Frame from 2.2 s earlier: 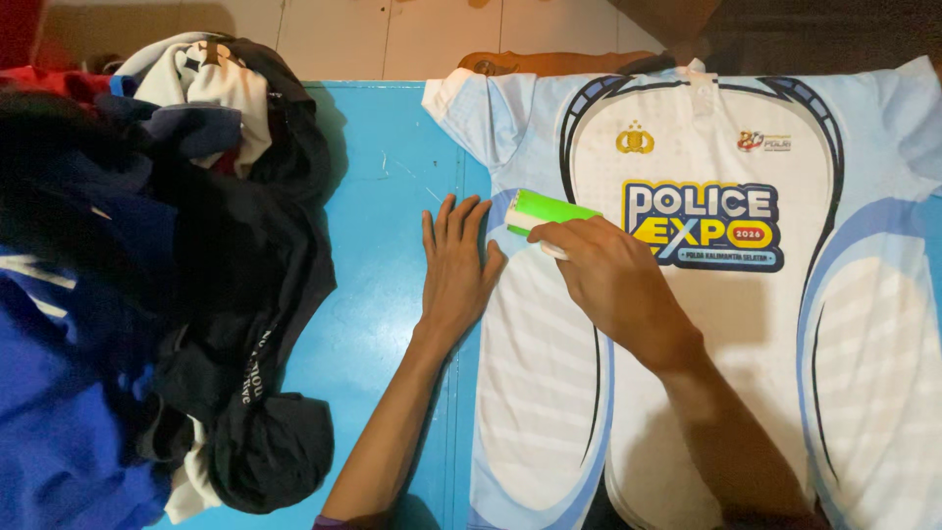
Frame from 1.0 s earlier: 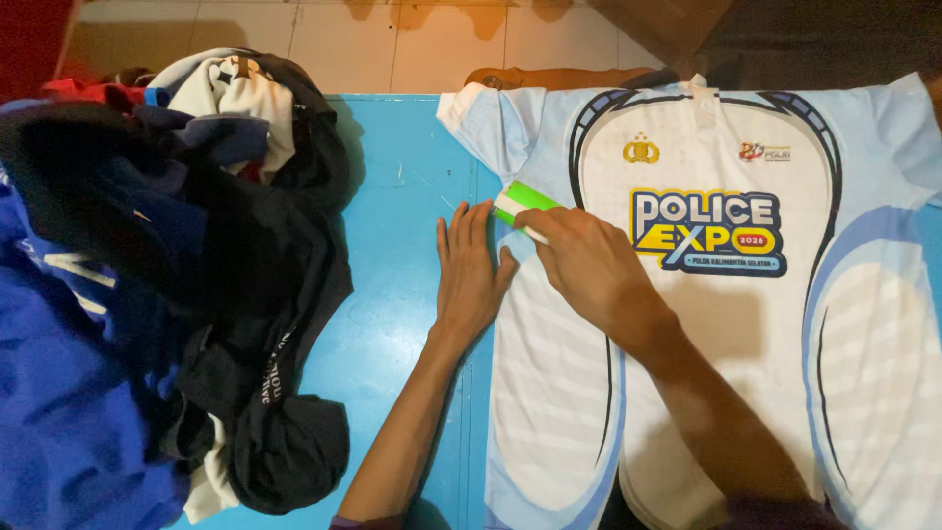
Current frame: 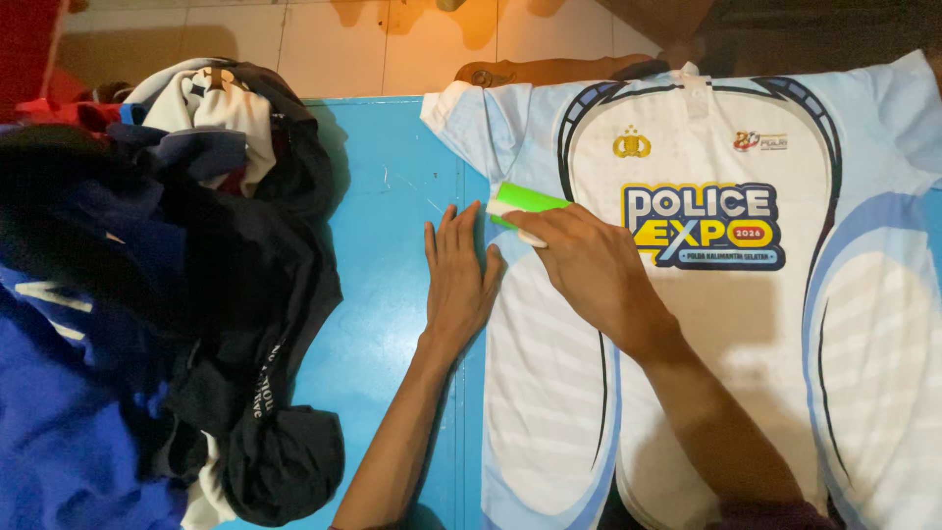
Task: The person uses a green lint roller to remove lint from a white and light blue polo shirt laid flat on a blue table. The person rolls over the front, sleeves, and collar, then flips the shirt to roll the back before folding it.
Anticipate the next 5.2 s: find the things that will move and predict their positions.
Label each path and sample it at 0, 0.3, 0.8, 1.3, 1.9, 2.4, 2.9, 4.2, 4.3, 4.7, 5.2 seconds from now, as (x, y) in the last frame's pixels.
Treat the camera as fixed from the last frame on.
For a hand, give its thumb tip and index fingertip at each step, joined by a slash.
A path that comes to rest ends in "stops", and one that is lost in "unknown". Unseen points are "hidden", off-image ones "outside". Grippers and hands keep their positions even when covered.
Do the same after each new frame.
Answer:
green lint roller: (527, 208) (570, 165) (540, 201) (549, 231) (561, 221) (563, 246) (558, 250) (534, 226) (535, 227) (528, 291) (544, 370)
left hand: (494, 251)/(474, 205) (494, 251)/(486, 214) (475, 255)/(478, 207) (488, 245)/(487, 208) (491, 250)/(493, 218) (488, 249)/(486, 215) (485, 253)/(497, 215) (455, 261)/(472, 203) (456, 262)/(474, 204) (458, 260)/(474, 206) (462, 250)/(474, 209)
right hand: (541, 246)/(513, 212) (553, 215)/(527, 175) (531, 253)/(507, 229) (565, 265)/(537, 247) (571, 263)/(553, 243) (582, 276)/(562, 262) (578, 272)/(560, 261) (565, 272)/(534, 257) (566, 275)/(530, 259) (556, 312)/(532, 301) (594, 409)/(543, 395)

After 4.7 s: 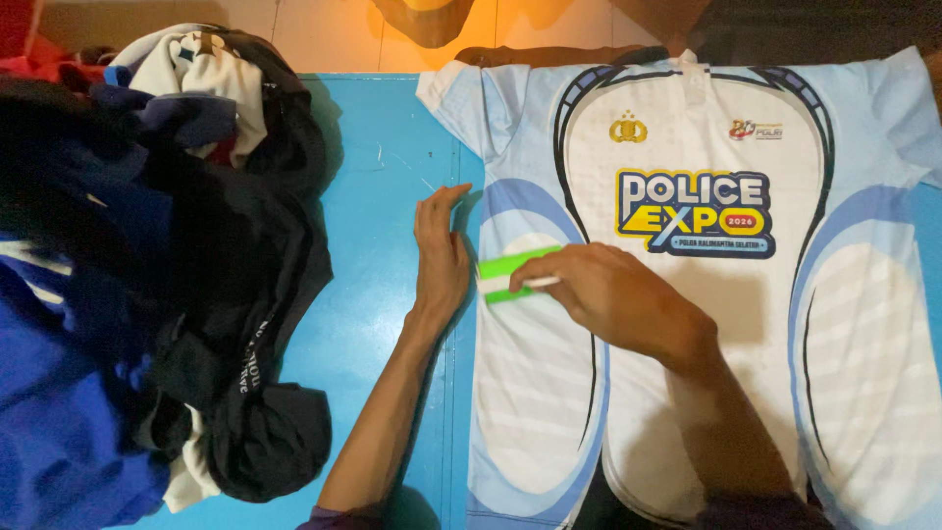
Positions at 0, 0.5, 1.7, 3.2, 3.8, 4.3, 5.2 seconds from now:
green lint roller: (518, 274) (533, 353) (663, 237) (573, 299) (553, 296) (524, 289) (628, 206)
white and light blue polo shirt: (696, 268) (696, 268) (696, 268) (696, 268) (696, 268) (696, 268) (689, 306)
left hand: (449, 244)/(466, 189) (454, 233)/(467, 192) (536, 319)/(547, 275) (443, 307)/(427, 264) (445, 293)/(439, 248) (465, 257)/(469, 215) (515, 281)/(510, 227)
right hand: (546, 295)/(522, 284) (582, 392)/(531, 377) (675, 327)/(641, 293) (587, 366)/(583, 344) (599, 375)/(547, 342) (558, 355)/(511, 330) (637, 295)/(594, 259)

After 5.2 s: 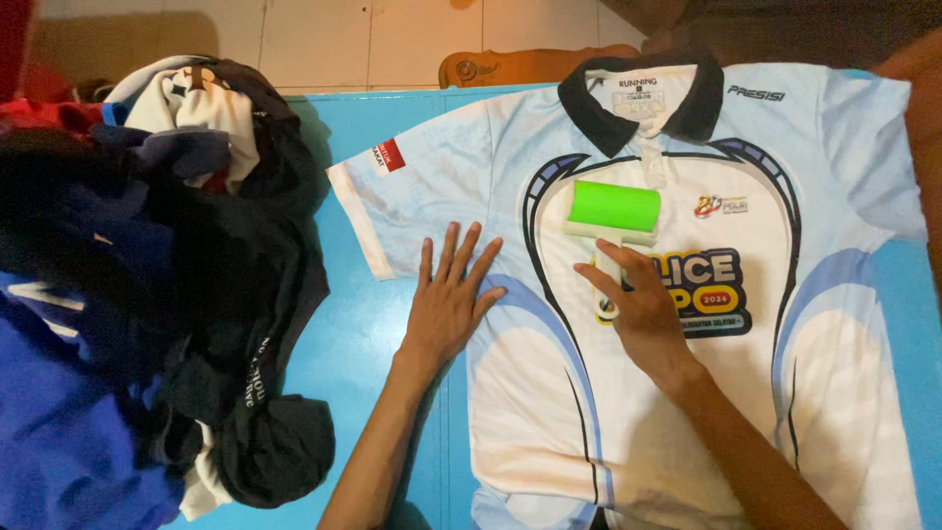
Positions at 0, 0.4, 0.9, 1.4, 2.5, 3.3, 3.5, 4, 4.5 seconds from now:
green lint roller: (612, 213) (633, 245) (623, 252) (575, 156) (546, 126) (533, 143) (525, 110) (523, 112) (532, 143)
left hand: (504, 290)/(497, 237) (509, 313)/(502, 259) (514, 238)/(514, 192) (510, 186)/(504, 148) (496, 184)/(493, 148) (483, 176)/(475, 140) stops
right hand: (623, 300)/(580, 267) (636, 342)/(607, 307) (647, 295)/(652, 279) (587, 180)/(600, 174) (545, 144)/(558, 142) (538, 184)/(537, 162) (540, 190)/(517, 149) (559, 199)/(517, 145) (569, 210)/(528, 170)

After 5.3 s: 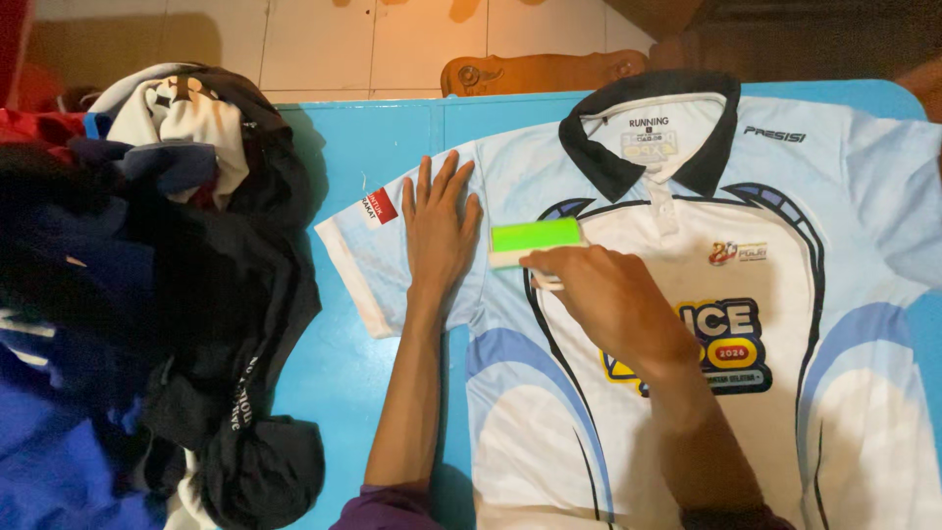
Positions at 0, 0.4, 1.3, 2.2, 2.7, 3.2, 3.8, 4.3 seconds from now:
green lint roller: (536, 243) (525, 274) (550, 254) (548, 195) (644, 263) (734, 333) (625, 308) (585, 269)
white and light blue polo shirt: (686, 349) (686, 349) (686, 349) (686, 349) (673, 351) (738, 397) (746, 427) (746, 427)
left hand: (475, 199)/(468, 165) (474, 199)/(468, 165) (475, 200)/(468, 166) (471, 205)/(462, 166) (565, 255)/(556, 204) (655, 330)/(671, 286) (455, 311)/(448, 264) (447, 302)/(441, 256)
right hand: (555, 284)/(532, 261) (524, 306)/(518, 290) (560, 278)/(555, 262) (589, 255)/(554, 221) (709, 280)/(705, 267) (818, 355)/(817, 339) (673, 344)/(685, 332) (590, 305)/(607, 288)

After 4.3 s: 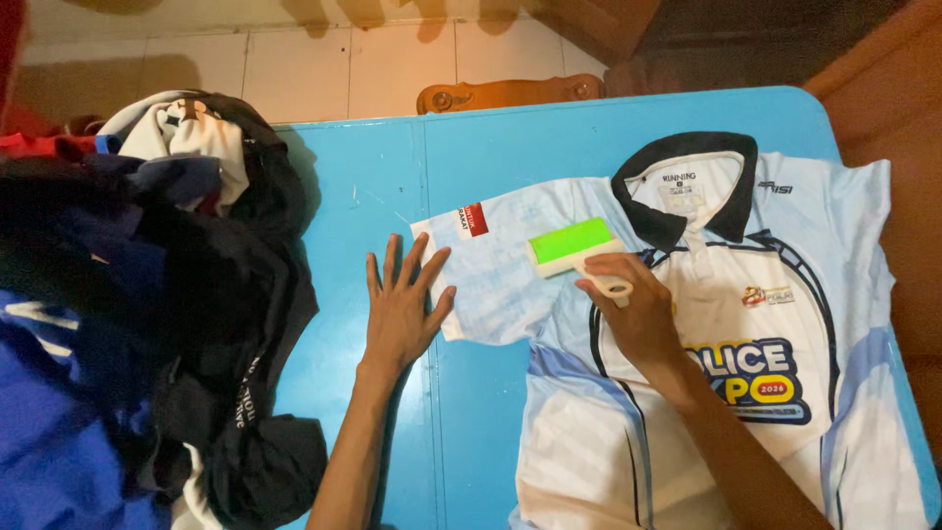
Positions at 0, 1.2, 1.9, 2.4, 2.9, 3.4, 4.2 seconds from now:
green lint roller: (575, 249) (447, 248) (563, 250) (531, 208) (547, 196) (533, 329) (506, 343)
left hand: (452, 291)/(445, 249) (391, 286)/(373, 237) (431, 281)/(420, 258) (440, 283)/(425, 249) (438, 283)/(425, 249) (433, 285)/(420, 251) (407, 324)/(402, 290)
right hand: (582, 280)/(595, 263) (487, 221)/(486, 228) (576, 272)/(588, 254) (536, 234)/(554, 223) (558, 252)/(550, 225) (551, 380)/(535, 355) (556, 390)/(534, 373)

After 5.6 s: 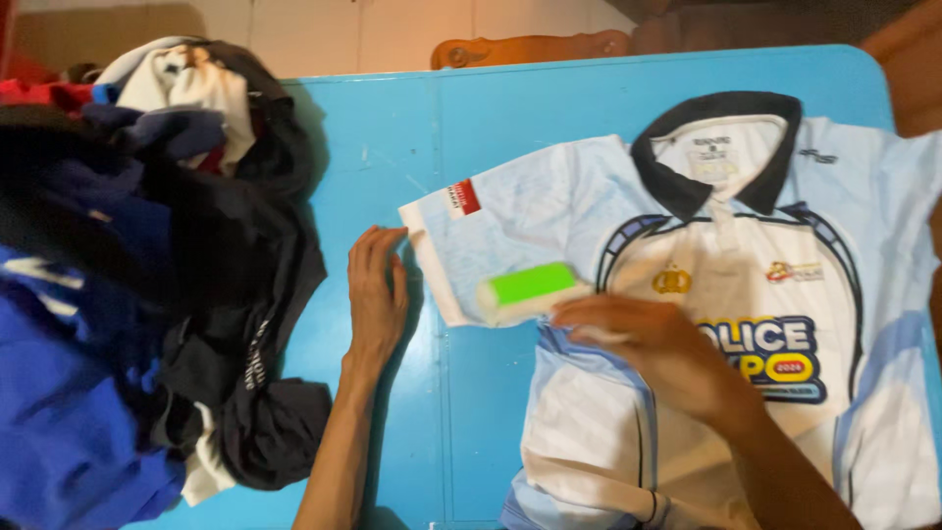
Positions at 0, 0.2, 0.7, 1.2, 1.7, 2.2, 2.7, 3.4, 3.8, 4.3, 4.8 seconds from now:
green lint roller: (533, 293) (632, 252) (774, 254) (755, 263) (749, 267) (740, 281) (853, 277) (837, 270) (807, 186) (812, 242) (799, 204)
white and light blue polo shirt: (739, 356) (739, 356) (757, 327) (648, 312) (613, 326) (608, 344) (586, 359) stops
left hand: (395, 259)/(402, 233) (519, 267)/(533, 239) (675, 280)/(697, 232) (534, 275)/(557, 246) (548, 261)/(559, 239) (602, 294)/(618, 252) (714, 292)/(740, 255) (706, 263)/(715, 210) (691, 273)/(686, 214) stops
right hand: (603, 344)/(571, 316) (689, 306)/(682, 278) (817, 310)/(841, 310) (789, 316)/(815, 314) (788, 320)/(809, 318) (769, 338)/(796, 339) (877, 331)/(903, 339) (860, 318)/(891, 318) (805, 211)/(823, 209) (817, 264)/(841, 265) (809, 212)/(827, 212)

